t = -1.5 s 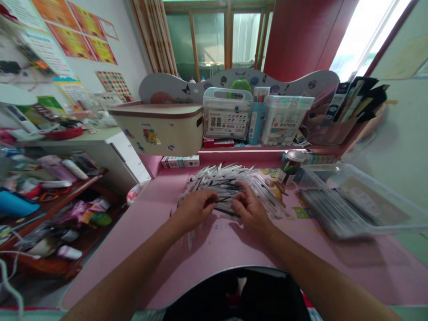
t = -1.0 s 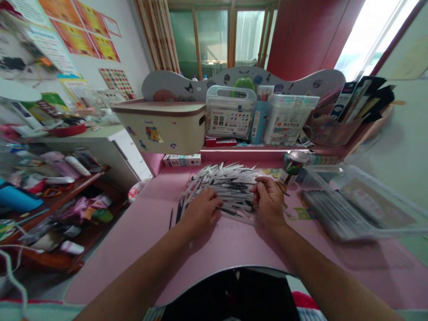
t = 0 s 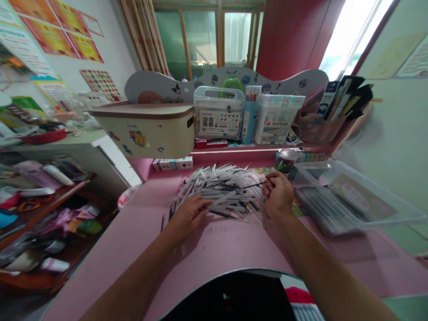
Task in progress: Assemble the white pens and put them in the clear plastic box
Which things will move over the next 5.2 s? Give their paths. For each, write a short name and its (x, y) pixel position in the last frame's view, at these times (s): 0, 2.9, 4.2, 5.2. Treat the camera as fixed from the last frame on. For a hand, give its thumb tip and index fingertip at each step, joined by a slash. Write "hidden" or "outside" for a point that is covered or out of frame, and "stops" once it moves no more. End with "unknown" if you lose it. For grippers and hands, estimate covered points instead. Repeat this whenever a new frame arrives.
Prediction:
translucent white pen barrel: (213, 204) (222, 212) (219, 209) (214, 210)
thin black ink refill: (255, 185) (231, 199) hidden hidden
left hand: (206, 210)/(214, 206) (223, 225)/(229, 205) (217, 216)/(226, 210) (213, 211)/(217, 210)
right hand: (270, 179)/(270, 178) (232, 201)/(232, 196) (231, 200)/(235, 206) unknown

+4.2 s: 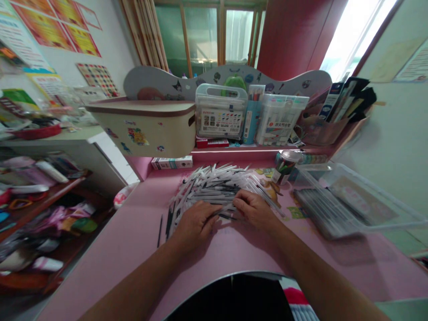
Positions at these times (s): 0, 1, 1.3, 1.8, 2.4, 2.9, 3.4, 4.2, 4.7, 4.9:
translucent white pen barrel: (219, 210) (214, 211) (213, 211) (214, 211) (214, 211) (213, 209) (211, 207) (185, 184) (173, 184) (169, 185)
left hand: (218, 218)/(227, 211) (214, 212)/(218, 211) (213, 211)/(217, 210) (214, 213)/(218, 211) (214, 212)/(219, 211) (213, 210)/(217, 210) (211, 209)/(215, 209) (191, 189)/(191, 187) (179, 185)/(178, 187) (175, 185)/(173, 186)

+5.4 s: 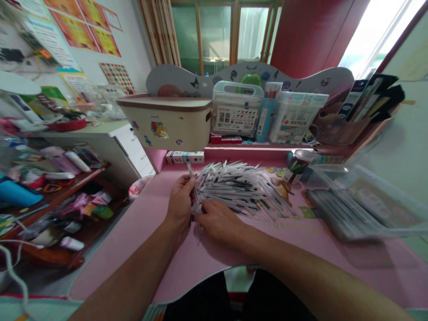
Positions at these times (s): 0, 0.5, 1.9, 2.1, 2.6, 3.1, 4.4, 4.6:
translucent white pen barrel: (192, 178) (209, 190) (221, 197) (221, 197) (220, 197) (337, 158) hidden hidden
left hand: (198, 179)/(195, 180) (217, 189)/(211, 187) (226, 196)/(220, 195) (226, 196)/(221, 195) (231, 204)/(226, 200) (212, 187)/(212, 183) (188, 180)/(188, 178) (187, 183)/(187, 184)
right hand: (199, 224)/(200, 223) (234, 197)/(232, 197) (235, 204)/(236, 208) (235, 205)/(236, 208) (230, 208)/(228, 211) (348, 179)/(347, 180) (274, 201)/(277, 206) (242, 210)/(244, 214)

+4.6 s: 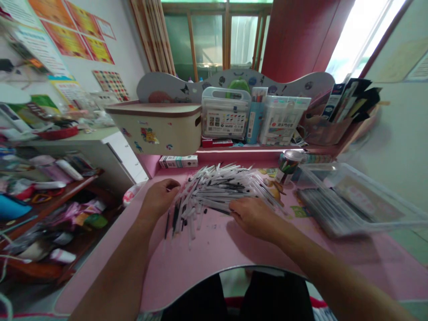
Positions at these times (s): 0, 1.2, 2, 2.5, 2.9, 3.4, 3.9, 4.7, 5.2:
translucent white pen barrel: hidden hidden hidden hidden hidden (196, 190) (200, 191) (199, 181) (200, 181)
thin black ink refill: hidden hidden hidden hidden (232, 202) (239, 186) (237, 188) hidden hidden
left hand: (179, 188)/(179, 188) (192, 193)/(193, 194) (199, 194)/(202, 194) (196, 192)/(199, 183) (199, 196)/(204, 190) (198, 195)/(202, 189) (199, 196)/(206, 195) (203, 195)/(204, 191) (204, 195)/(204, 190)
right hand: (234, 213)/(235, 216) (233, 213)/(233, 214) (238, 208)/(234, 205) (231, 217)/(232, 219) (240, 208)/(240, 209) (248, 200)/(249, 196) (250, 207)/(246, 202) (218, 238)/(207, 223) (213, 223)/(210, 218)

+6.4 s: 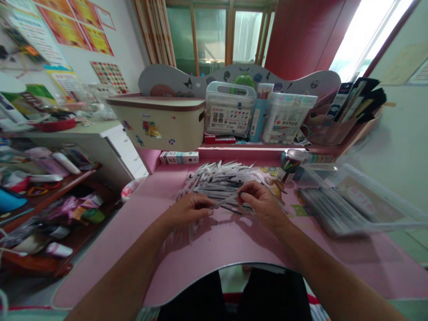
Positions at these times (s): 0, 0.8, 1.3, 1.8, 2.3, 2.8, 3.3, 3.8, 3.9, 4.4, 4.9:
translucent white pen barrel: (213, 207) (213, 207) (213, 207) (213, 208) (213, 207) (213, 208) (200, 186) (189, 183) (188, 190) (189, 195) (210, 196)
left hand: (213, 214)/(220, 210) (213, 212)/(217, 212) (212, 213)/(216, 215) (211, 214)/(217, 214) (213, 214)/(216, 215) (213, 215)/(217, 215) (207, 194)/(207, 187) (186, 197)/(190, 195) (188, 203)/(190, 202) (191, 210)/(189, 208) (228, 205)/(220, 202)
right hand: (240, 195)/(241, 193) (238, 199)/(239, 197) (239, 199)/(238, 200) (240, 199)/(239, 201) (240, 200)/(239, 202) (238, 197)/(244, 209) (234, 208)/(232, 209) (227, 223)/(225, 224) (227, 223)/(225, 224) (226, 222)/(225, 223) (223, 219)/(228, 205)

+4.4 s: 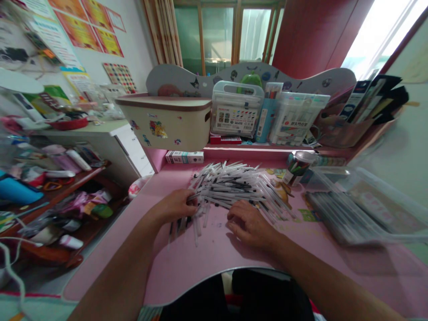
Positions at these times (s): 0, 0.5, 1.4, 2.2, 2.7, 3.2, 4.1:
translucent white pen barrel: (193, 195) (215, 197) (215, 197) (219, 198) (220, 199) (222, 200) (341, 149)
left hand: (195, 210)/(193, 209) (233, 207)/(224, 204) (220, 192)/(217, 194) (221, 194)/(217, 195) (226, 199)/(221, 198) (229, 202)/(225, 200) (192, 177)/(194, 175)
right hand: (231, 224)/(230, 225) (228, 221)/(232, 207) (233, 211)/(236, 207) (234, 211)/(238, 207) (234, 210)/(239, 209) (235, 211)/(235, 209) (347, 176)/(342, 177)

